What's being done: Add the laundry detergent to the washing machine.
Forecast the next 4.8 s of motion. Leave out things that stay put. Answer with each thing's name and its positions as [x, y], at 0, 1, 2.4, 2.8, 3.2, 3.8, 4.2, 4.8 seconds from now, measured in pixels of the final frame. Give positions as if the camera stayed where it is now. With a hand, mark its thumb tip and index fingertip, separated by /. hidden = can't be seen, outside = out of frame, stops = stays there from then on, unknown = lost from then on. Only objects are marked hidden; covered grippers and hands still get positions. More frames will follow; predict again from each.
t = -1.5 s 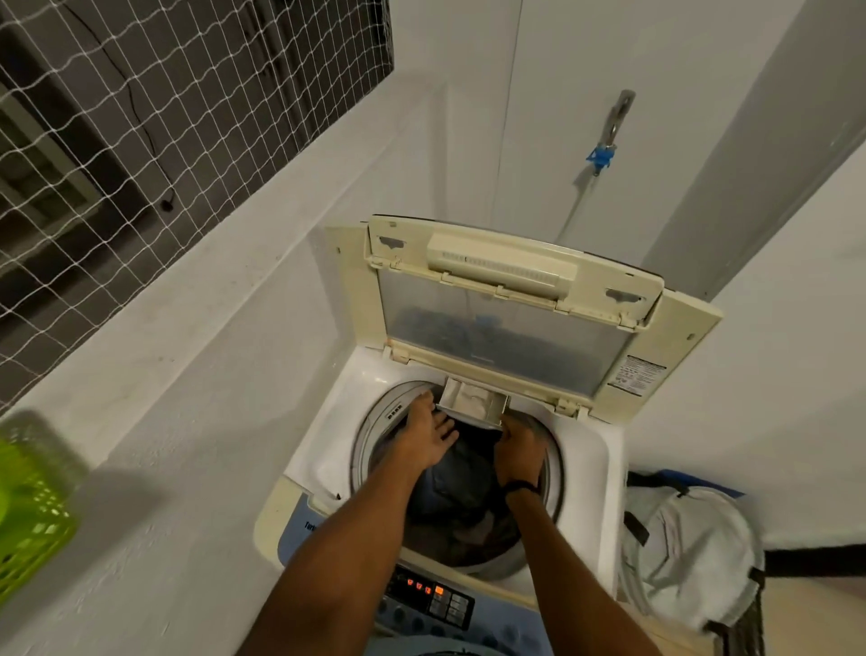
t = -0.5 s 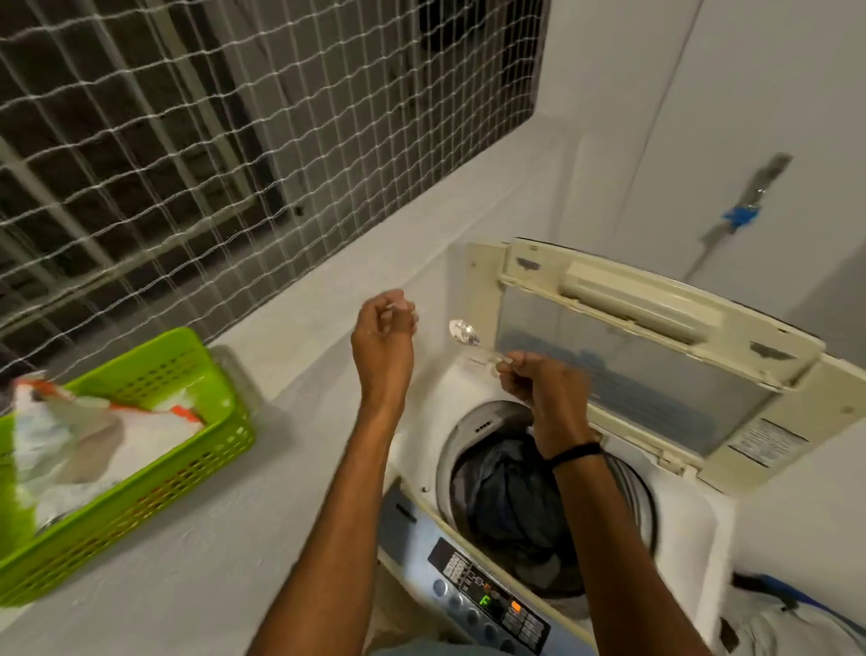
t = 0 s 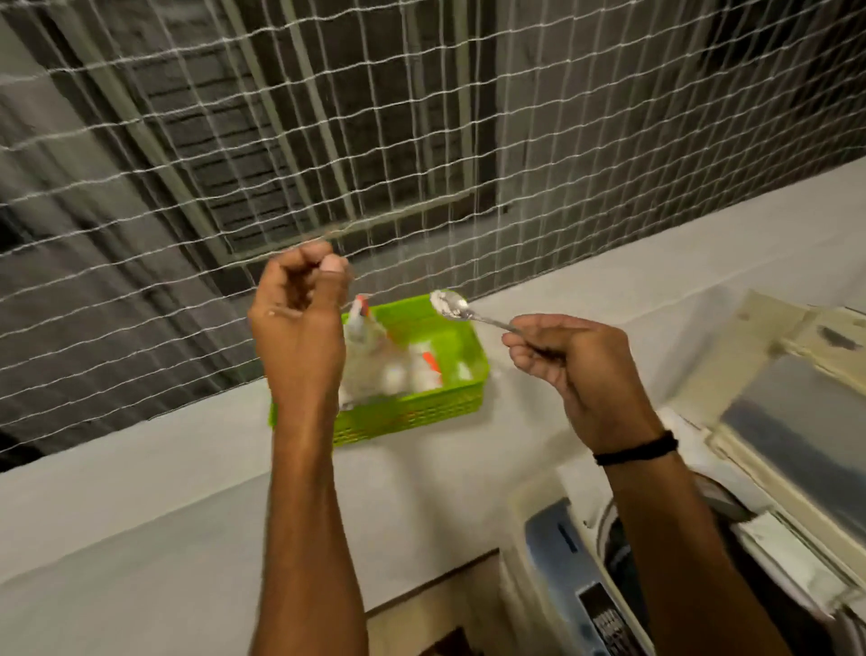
metal spoon: [484, 319] [397, 347] [408, 352] [433, 354] [602, 396] [837, 569] [832, 566] [825, 560]
left hand: [331, 269]/[325, 258] [337, 360]/[344, 366] [354, 363]/[348, 341] [353, 322]/[339, 292] [531, 307]/[548, 315] [752, 460]/[764, 493] [771, 503]/[772, 536] [750, 465]/[752, 494]
right hand: [520, 339]/[509, 330] [413, 338]/[415, 345] [448, 336]/[437, 350] [485, 349]/[469, 355] [661, 413]/[649, 413] outside/[852, 588] [841, 617]/[831, 591] [832, 583]/[826, 570]

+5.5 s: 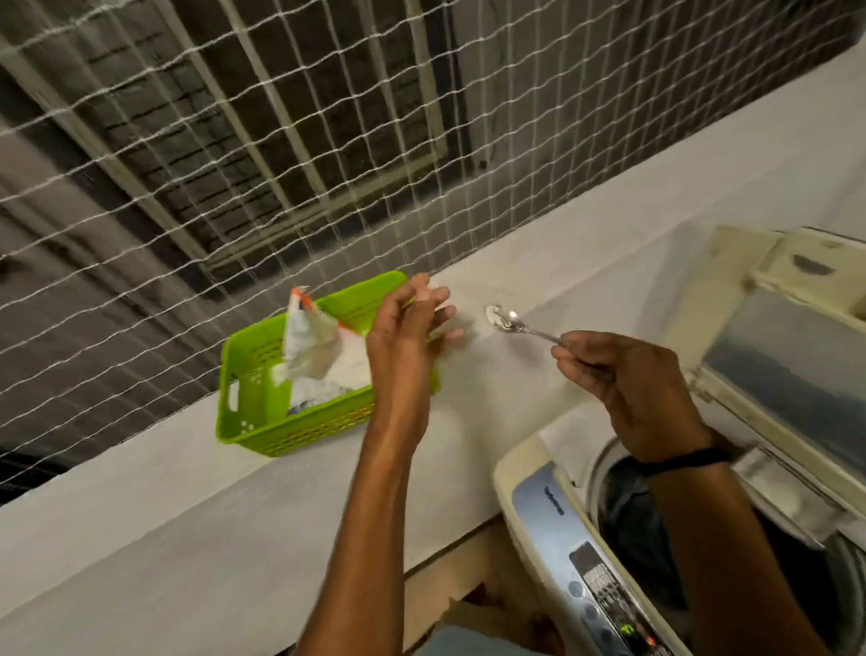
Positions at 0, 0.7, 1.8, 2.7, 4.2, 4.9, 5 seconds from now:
metal spoon: [532, 331] [372, 330] [350, 341] [628, 395] [833, 509] [580, 313] [489, 296]
white and orange detergent bag: [325, 360] [343, 362] [344, 373] [320, 367] stops
left hand: [428, 289]/[431, 278] [300, 402]/[319, 385] [279, 405]/[310, 374] [547, 337]/[552, 322] [748, 439]/[741, 452] [442, 273]/[437, 253] [350, 278]/[342, 261]
right hand: [575, 345]/[567, 342] [373, 302]/[385, 306] [386, 311]/[368, 321] [687, 419]/[677, 407] [847, 543]/[847, 522] [608, 341]/[599, 327] [534, 321]/[521, 307]

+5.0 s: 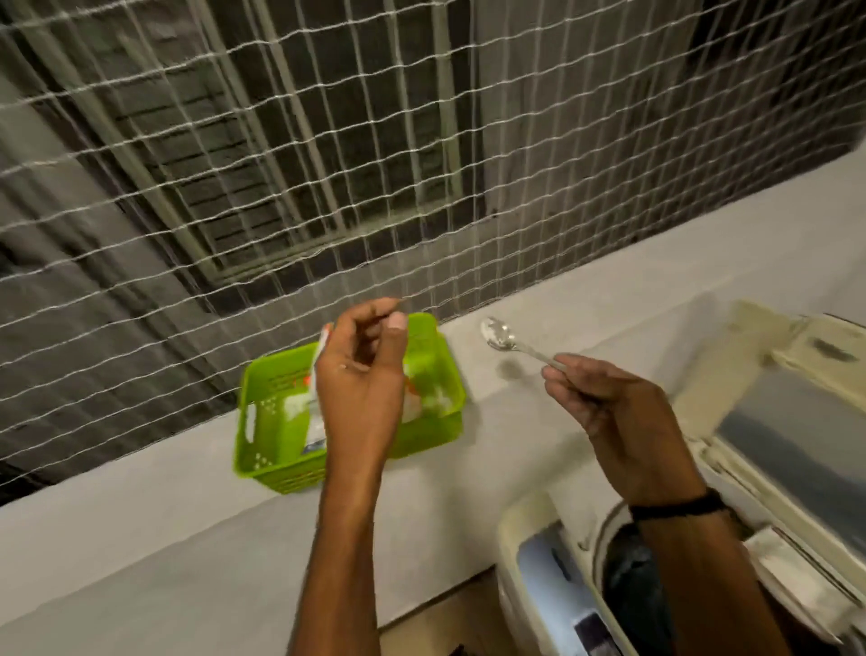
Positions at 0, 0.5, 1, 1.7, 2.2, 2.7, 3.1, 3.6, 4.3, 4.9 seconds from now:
metal spoon: [525, 349] [383, 377] [380, 415] [381, 385] [417, 369] [565, 394] [787, 521] [791, 523] [796, 525] [481, 372]
white and orange detergent bag: [315, 406] [363, 404] [356, 403] [366, 400] [382, 396] stops
left hand: [397, 320]/[394, 304] [322, 392]/[320, 389] [317, 383]/[315, 402] [329, 394]/[332, 374] [311, 372]/[312, 333] [488, 355]/[495, 334] [696, 467]/[709, 450] [764, 554]/[778, 558] [711, 449]/[710, 433] [371, 353]/[384, 325]
right hand: [568, 379]/[557, 364] [392, 375]/[394, 373] [392, 391]/[395, 397] [419, 364]/[413, 378] [466, 370]/[449, 369] [624, 418]/[614, 419] [835, 562]/[813, 545] outside/[853, 612] [839, 563]/[829, 548] [530, 384]/[513, 375]

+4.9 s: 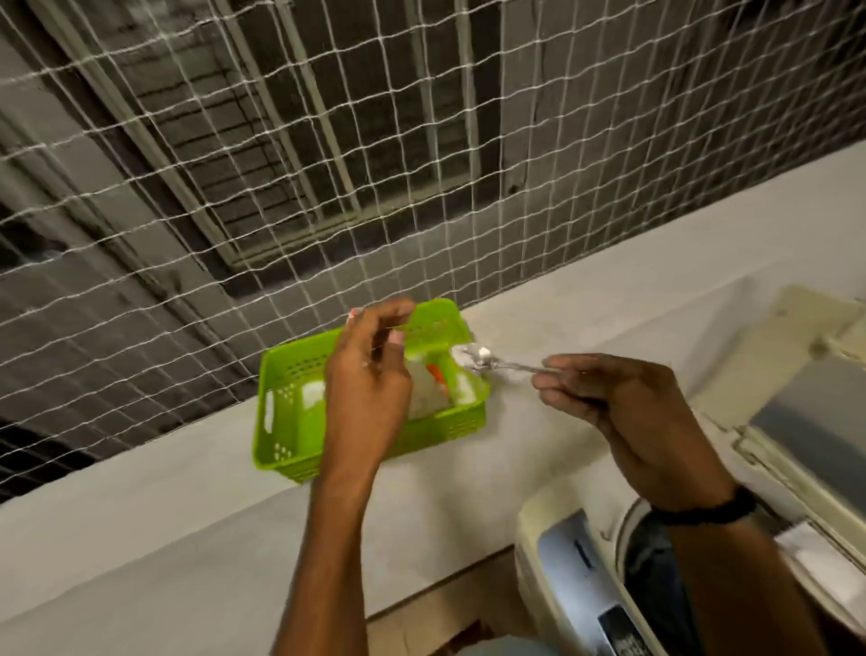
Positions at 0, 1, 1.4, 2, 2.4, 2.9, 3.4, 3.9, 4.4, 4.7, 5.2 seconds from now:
metal spoon: [507, 364] [381, 405] [386, 382] [436, 373] [554, 392] [809, 499] [847, 539] outside [751, 430] [517, 367] [391, 395]
white and orange detergent bag: [422, 385] [364, 387] [364, 394] stops
left hand: [390, 344]/[404, 314] [339, 421]/[353, 420] [323, 424]/[344, 415] [335, 384]/[346, 351] [474, 373]/[478, 348] [737, 445]/[742, 418] [798, 518]/[803, 551] [779, 489]/[768, 510] [669, 366]/[649, 340] [428, 346]/[406, 323] [300, 333]/[287, 315]
right hand: [560, 377]/[542, 368] [394, 395]/[397, 399] [428, 365]/[416, 373] [494, 370]/[475, 367] [624, 416]/[602, 404] [855, 549]/[842, 526] outside outside [788, 467]/[777, 451] [561, 372]/[554, 367] [416, 378]/[419, 373]

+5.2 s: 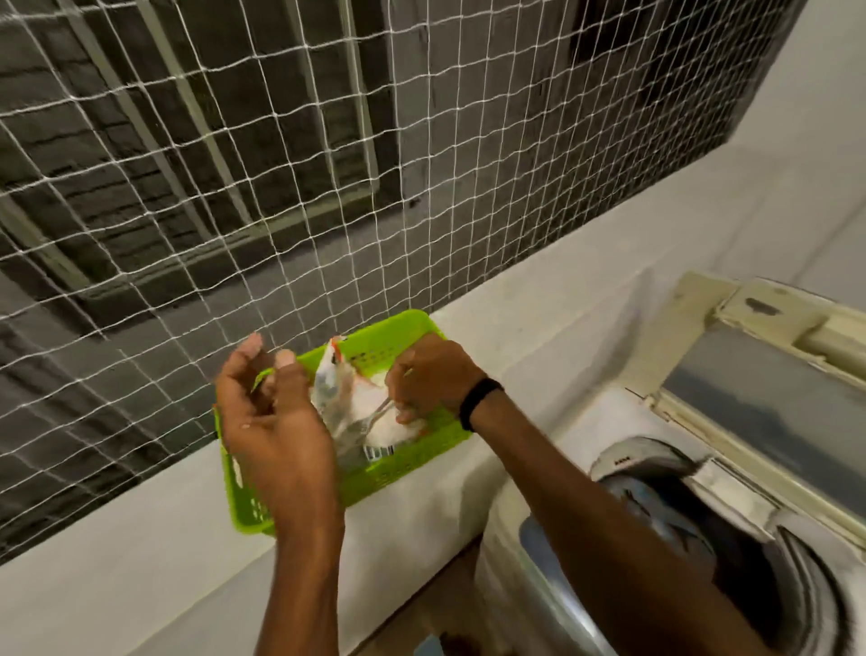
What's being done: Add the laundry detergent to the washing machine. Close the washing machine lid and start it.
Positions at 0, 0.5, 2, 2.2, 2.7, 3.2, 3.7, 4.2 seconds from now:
white detergent drawer: [732, 498] [732, 498] [743, 492] [742, 491] [741, 488] [744, 486] [743, 484] [753, 480]
left hand: [285, 358]/[261, 339] [428, 346]/[415, 337] [727, 490]/[717, 495] [727, 487]/[720, 492] [731, 473]/[718, 484] [732, 472]/[723, 481] stops
right hand: [401, 391]/[400, 387] [532, 391]/[518, 389] [753, 510]/[739, 513] [746, 510]/[742, 511] [749, 495]/[739, 500] [750, 495]/[736, 504] [748, 495]/[735, 506] [758, 492]/[747, 506]

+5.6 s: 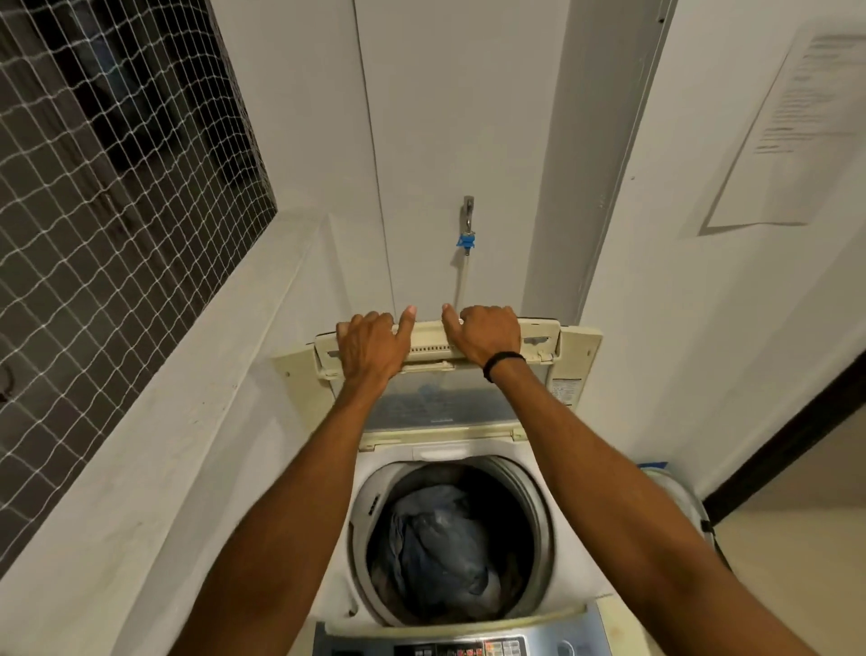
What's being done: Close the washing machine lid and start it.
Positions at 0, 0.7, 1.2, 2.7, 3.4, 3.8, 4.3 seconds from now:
folding washing machine lid: [438, 376] [447, 510] stops
left hand: [409, 313]/[389, 338] [418, 626]/[405, 611] outside/[401, 605] outside/[397, 623] stops
right hand: [449, 309]/[470, 342] [480, 592]/[495, 629] outside/[485, 615] outside outside outside outside

